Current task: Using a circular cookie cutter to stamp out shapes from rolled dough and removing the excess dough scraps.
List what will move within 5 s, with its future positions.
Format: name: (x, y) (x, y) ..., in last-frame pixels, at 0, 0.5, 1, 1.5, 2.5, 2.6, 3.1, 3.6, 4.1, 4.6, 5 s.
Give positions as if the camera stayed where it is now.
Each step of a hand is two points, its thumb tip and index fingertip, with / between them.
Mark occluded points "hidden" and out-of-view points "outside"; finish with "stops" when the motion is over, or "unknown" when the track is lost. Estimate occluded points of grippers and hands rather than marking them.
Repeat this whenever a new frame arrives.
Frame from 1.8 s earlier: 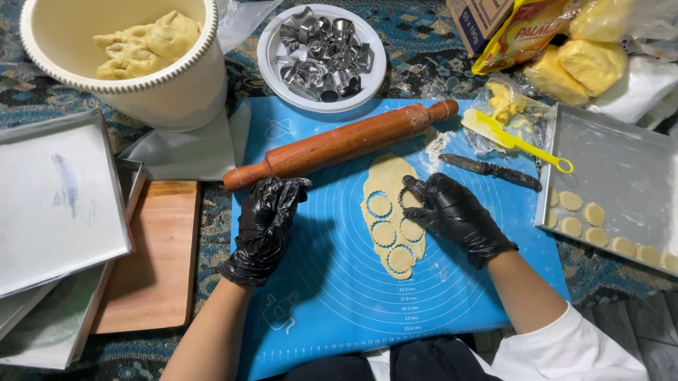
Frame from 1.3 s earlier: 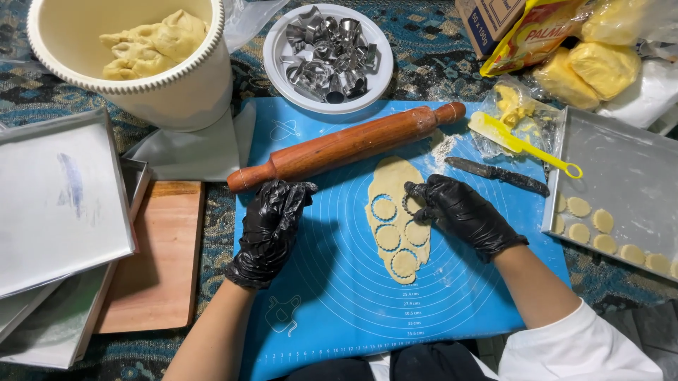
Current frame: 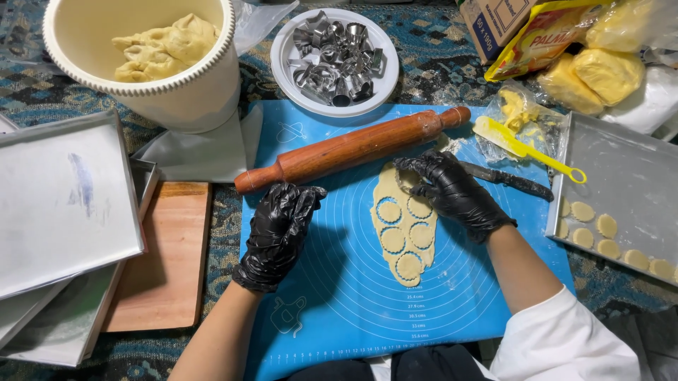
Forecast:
fluted round cookie cutter: (409, 178) (403, 181) (402, 180) (402, 180) (402, 181) (402, 181) (401, 182) (401, 181) (403, 183) (463, 184) (470, 193)
wooden rolling pin: (355, 148) (355, 148) (355, 148) (351, 133) stops
left hand: (314, 194)/(326, 196) (315, 195)/(327, 195) (314, 192)/(324, 193) (292, 187)/(289, 147) (279, 174)/(261, 138) (279, 175)/(262, 138) (284, 177)/(263, 143) (285, 178)/(264, 143) (286, 181)/(265, 145) stops
right hand: (406, 192)/(393, 165) (401, 194)/(387, 165) (392, 175)/(393, 163) (360, 169)/(358, 132) (359, 157)/(365, 132) (372, 153)/(380, 132) (394, 191)/(392, 172) (394, 191)/(390, 168) (395, 201)/(397, 174) (450, 185)/(447, 175) (475, 175)/(455, 175)

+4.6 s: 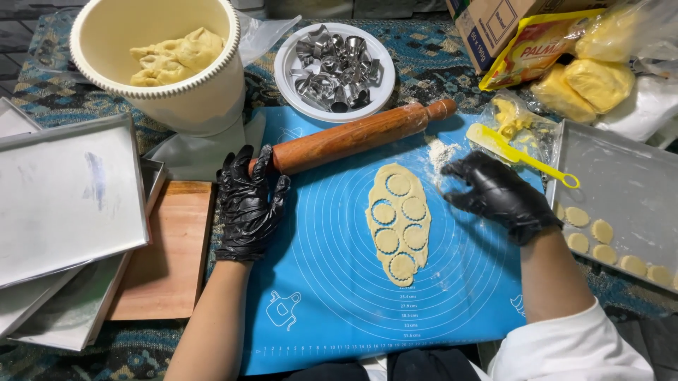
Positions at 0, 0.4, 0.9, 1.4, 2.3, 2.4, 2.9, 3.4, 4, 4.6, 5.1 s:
fluted round cookie cutter: (454, 185) (462, 194) (470, 205) (478, 215) stops
left hand: (288, 179)/(265, 146) (289, 182)/(267, 146) (333, 260)/(339, 193) (408, 282)/(396, 277) (428, 292)/(408, 289) (430, 294)/(408, 289) (418, 297)/(393, 292) (419, 295)/(390, 290) (418, 301)/(426, 273) (400, 283)/(397, 266) (382, 272)/(378, 271)
right hand: (441, 185)/(440, 177) (463, 174)/(447, 176) (422, 195)/(426, 179) (440, 263)/(444, 242) (447, 262)/(454, 245) (432, 269)/(449, 251) (431, 282)/(430, 256) (425, 276)/(416, 254) (431, 265)/(426, 238) (433, 262)/(440, 249) (469, 267)/(457, 249)

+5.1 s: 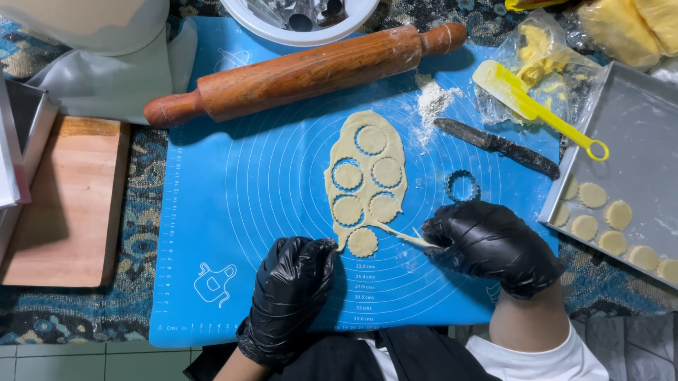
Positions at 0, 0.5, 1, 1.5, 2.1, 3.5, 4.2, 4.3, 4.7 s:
left hand: (330, 248)/(325, 247) (330, 245)/(334, 230) (331, 244)/(333, 231) (333, 244)/(332, 233) (332, 243)/(331, 234) (308, 243)/(308, 231) (303, 249)/(308, 241) (311, 256)/(320, 244) (322, 238)/(335, 220)
right hand: (438, 251)/(427, 227) (396, 227)/(394, 230) (363, 249)/(387, 267) (372, 251)/(374, 235) (387, 260)/(385, 232) (409, 215)/(413, 210) (417, 219)/(413, 204) (415, 226)/(423, 195) (369, 206)/(367, 192)

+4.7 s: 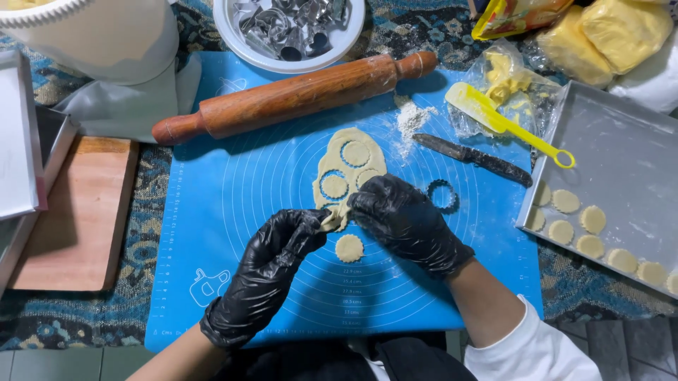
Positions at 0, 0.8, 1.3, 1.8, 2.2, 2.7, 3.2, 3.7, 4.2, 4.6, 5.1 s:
rolled dough sheet with cut-out holes: (351, 188) (347, 174) (345, 174) (345, 170) (342, 170) (341, 169) (340, 168) (341, 166) (345, 165) (340, 165) (338, 166)
fluted dough round: (336, 217) (340, 216) (342, 215) (340, 208) (339, 203) (337, 196) (333, 201) (335, 205) (320, 201) hidden hidden
left hand: (307, 234)/(320, 219) (355, 201)/(353, 187) (342, 195)/(338, 183) (361, 224)/(340, 198) (355, 200)/(341, 186) (344, 198)/(335, 186) (348, 203)/(335, 175) (348, 207)/(339, 181) (333, 200)/(336, 181) (315, 214)/(315, 218) (320, 225)/(317, 193)
right hand: (353, 211)/(352, 198) (358, 179)/(356, 183) (355, 193)/(353, 169) (343, 185)/(352, 174) (357, 187)/(361, 179) (363, 185)/(371, 176) (355, 185)/(362, 173) (377, 177)/(366, 172) (385, 168)/(384, 158) (355, 183)/(359, 171) (364, 175)/(362, 167)

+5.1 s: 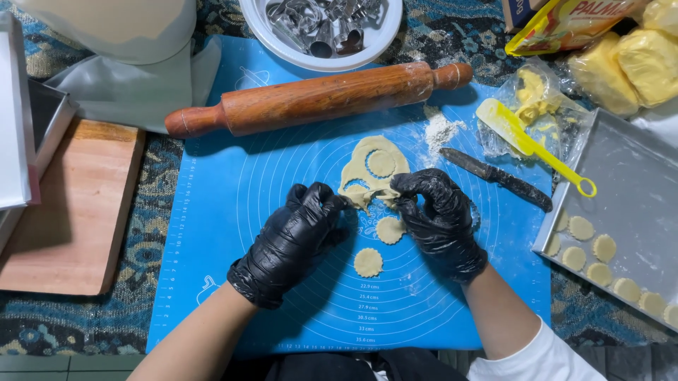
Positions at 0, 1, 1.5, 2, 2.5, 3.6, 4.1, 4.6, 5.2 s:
rolled dough sheet with cut-out holes: (375, 183) (380, 180) (391, 174) (421, 170) (409, 177) (438, 171) (445, 178) (406, 222) (396, 224)
fluted dough round: (380, 163) (380, 163) (380, 163) (380, 163) (380, 163) (392, 170) (420, 167) (392, 183) (353, 204)
fluted dough round: hidden (396, 198) (396, 198) (396, 198) (396, 198) (405, 196) (420, 194) hidden hidden
left hand: (341, 238)/(340, 204) (346, 222)/(325, 148) (351, 213)/(356, 192) (358, 218)/(359, 208) (356, 220)/(369, 205) (358, 222)/(362, 205) (357, 221)/(365, 194) (388, 231)/(383, 199) (351, 193)/(351, 189)
right hand: (396, 191)/(394, 182) (409, 195)/(420, 185) (446, 183)/(448, 180) (489, 170)/(494, 162) (550, 176)/(561, 166) (467, 161)/(456, 149) (435, 157)/(447, 157) (413, 207)/(413, 205) (393, 201)/(390, 206)

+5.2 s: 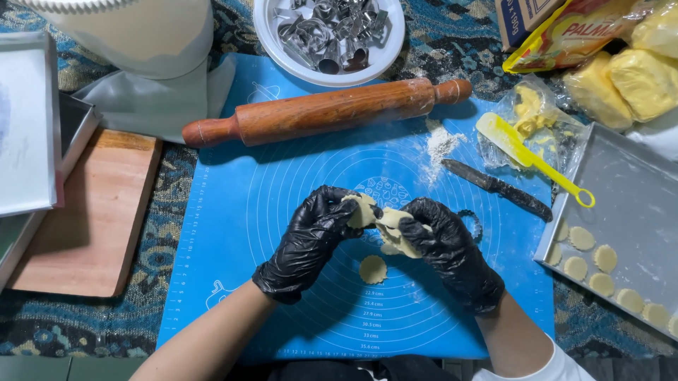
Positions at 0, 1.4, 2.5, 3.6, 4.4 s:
rolled dough sheet with cut-out holes: (400, 231) (422, 229) (412, 251) (426, 250) (478, 193)
fluted dough round: (359, 211) (299, 186) stops
fluted dough round: hidden (401, 229) (371, 252) (341, 192) hidden
fluted dough round: (391, 244) hidden hidden (390, 257) (340, 193)
left hand: (357, 200)/(357, 196) (390, 241)/(393, 231) (394, 265)/(397, 254) (406, 267)/(411, 244) (343, 193)/(343, 181)
right hand: (397, 208)/(394, 214) (421, 203)/(425, 201) (405, 242)/(399, 234) (451, 202)/(437, 194) (485, 187)/(485, 170)

